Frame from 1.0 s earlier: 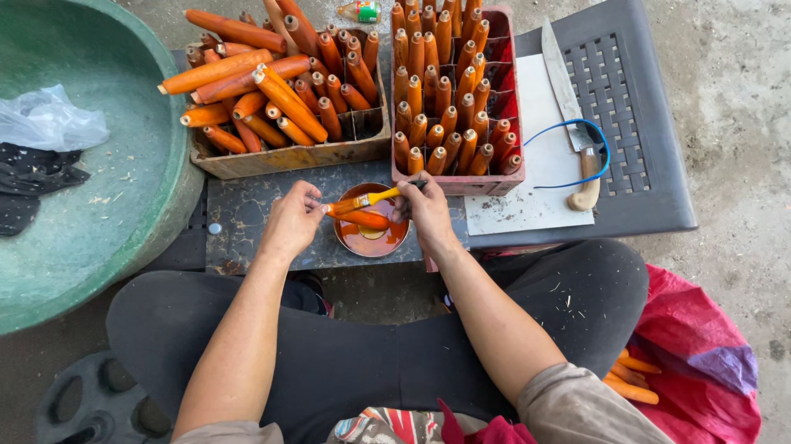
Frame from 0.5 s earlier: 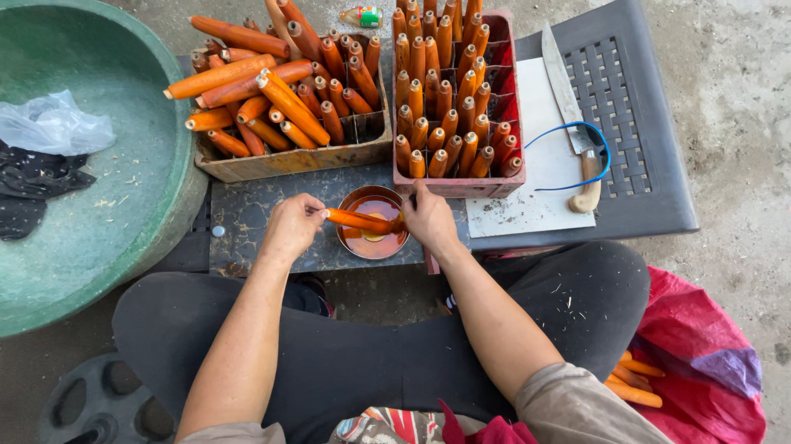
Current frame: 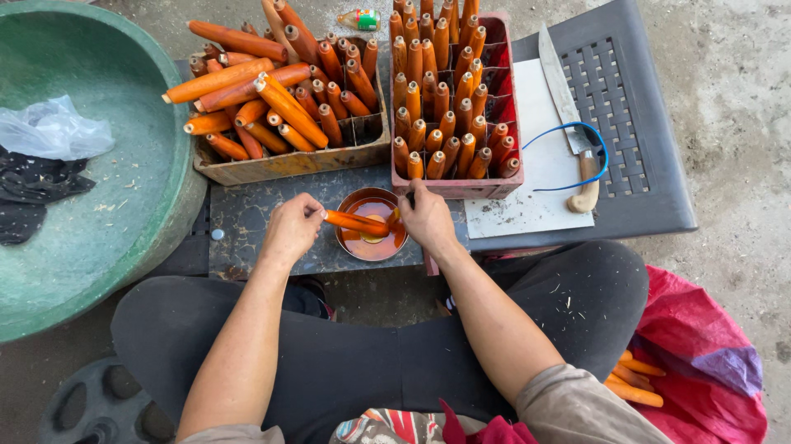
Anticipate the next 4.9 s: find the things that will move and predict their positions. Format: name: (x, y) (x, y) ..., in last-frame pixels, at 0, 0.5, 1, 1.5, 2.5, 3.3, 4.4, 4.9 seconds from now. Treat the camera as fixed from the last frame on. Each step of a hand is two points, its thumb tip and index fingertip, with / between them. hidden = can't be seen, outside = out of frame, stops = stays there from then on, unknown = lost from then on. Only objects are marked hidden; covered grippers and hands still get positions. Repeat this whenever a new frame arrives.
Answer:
yellow-handled paintbrush: (395, 216) (375, 197) (386, 206) (379, 205) hidden hidden (404, 210) (394, 204)
orange wooden tool handle: (357, 223) (361, 216) (360, 216) (358, 214) (442, 94) hidden hidden hidden
reddish-orange wooden tool handle: (300, 46) (300, 46) (300, 46) (300, 46) (300, 46) (300, 46) (310, 30) (290, 87)
left hand: (324, 211)/(321, 211) (326, 211)/(322, 203) (328, 211)/(322, 209) (326, 209)/(321, 206) (409, 74)/(402, 61) (546, 79)/(540, 73) (324, 33)/(304, 18) (252, 79)/(237, 82)
right hand: (401, 197)/(410, 191) (409, 181)/(411, 185) (408, 188)/(411, 192) (406, 188)/(410, 193) (412, 200)/(419, 191) (417, 200)/(417, 184) (409, 197)/(416, 192) (410, 189)/(413, 193)

